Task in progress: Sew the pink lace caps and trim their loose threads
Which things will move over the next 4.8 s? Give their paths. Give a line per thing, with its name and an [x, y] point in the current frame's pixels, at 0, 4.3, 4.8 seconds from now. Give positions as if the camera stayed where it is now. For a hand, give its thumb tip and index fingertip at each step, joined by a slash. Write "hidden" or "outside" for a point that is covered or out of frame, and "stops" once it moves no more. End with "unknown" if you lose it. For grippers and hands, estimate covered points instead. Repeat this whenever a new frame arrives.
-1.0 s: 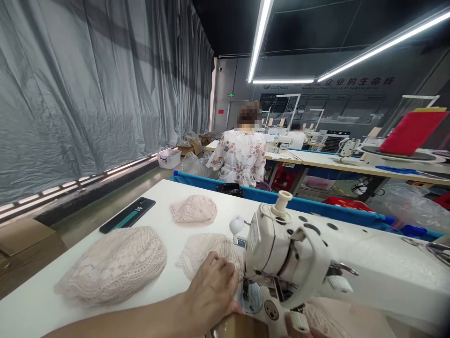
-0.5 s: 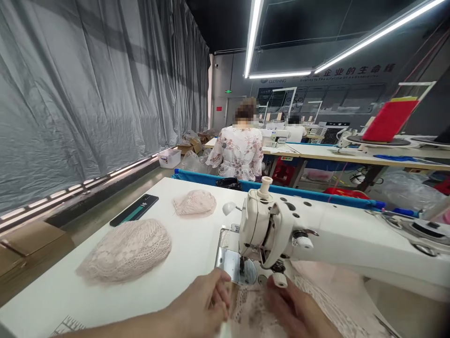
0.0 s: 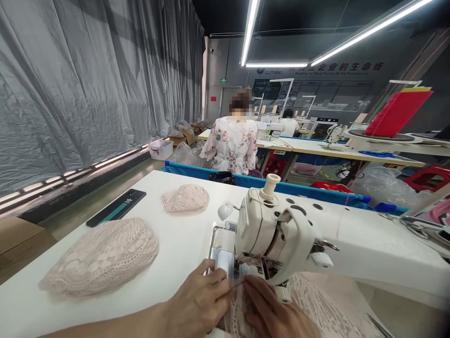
pink lace cap with sheer lining: [241, 311] [233, 272] [241, 279]
left hand: [234, 297]/[233, 299] [228, 284]/[231, 281] [232, 299]/[242, 285]

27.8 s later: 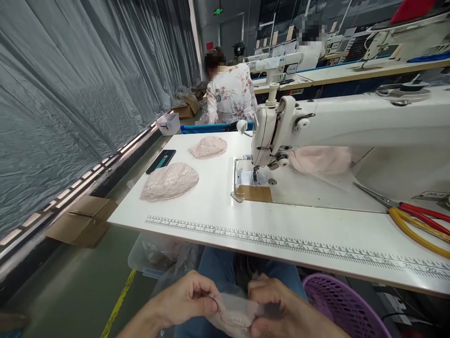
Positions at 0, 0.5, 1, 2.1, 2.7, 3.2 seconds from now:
pink lace cap with sheer lining: [236, 315] [247, 320] [238, 311] [244, 327] outside outside
left hand: [219, 307]/[221, 317] [245, 328]/[241, 319] [232, 315]/[219, 305] outside/[225, 330] outside outside/[238, 336]
right hand: [244, 332]/[259, 336] [255, 313]/[262, 325] [261, 317]/[261, 323] outside/[256, 333] outside outside

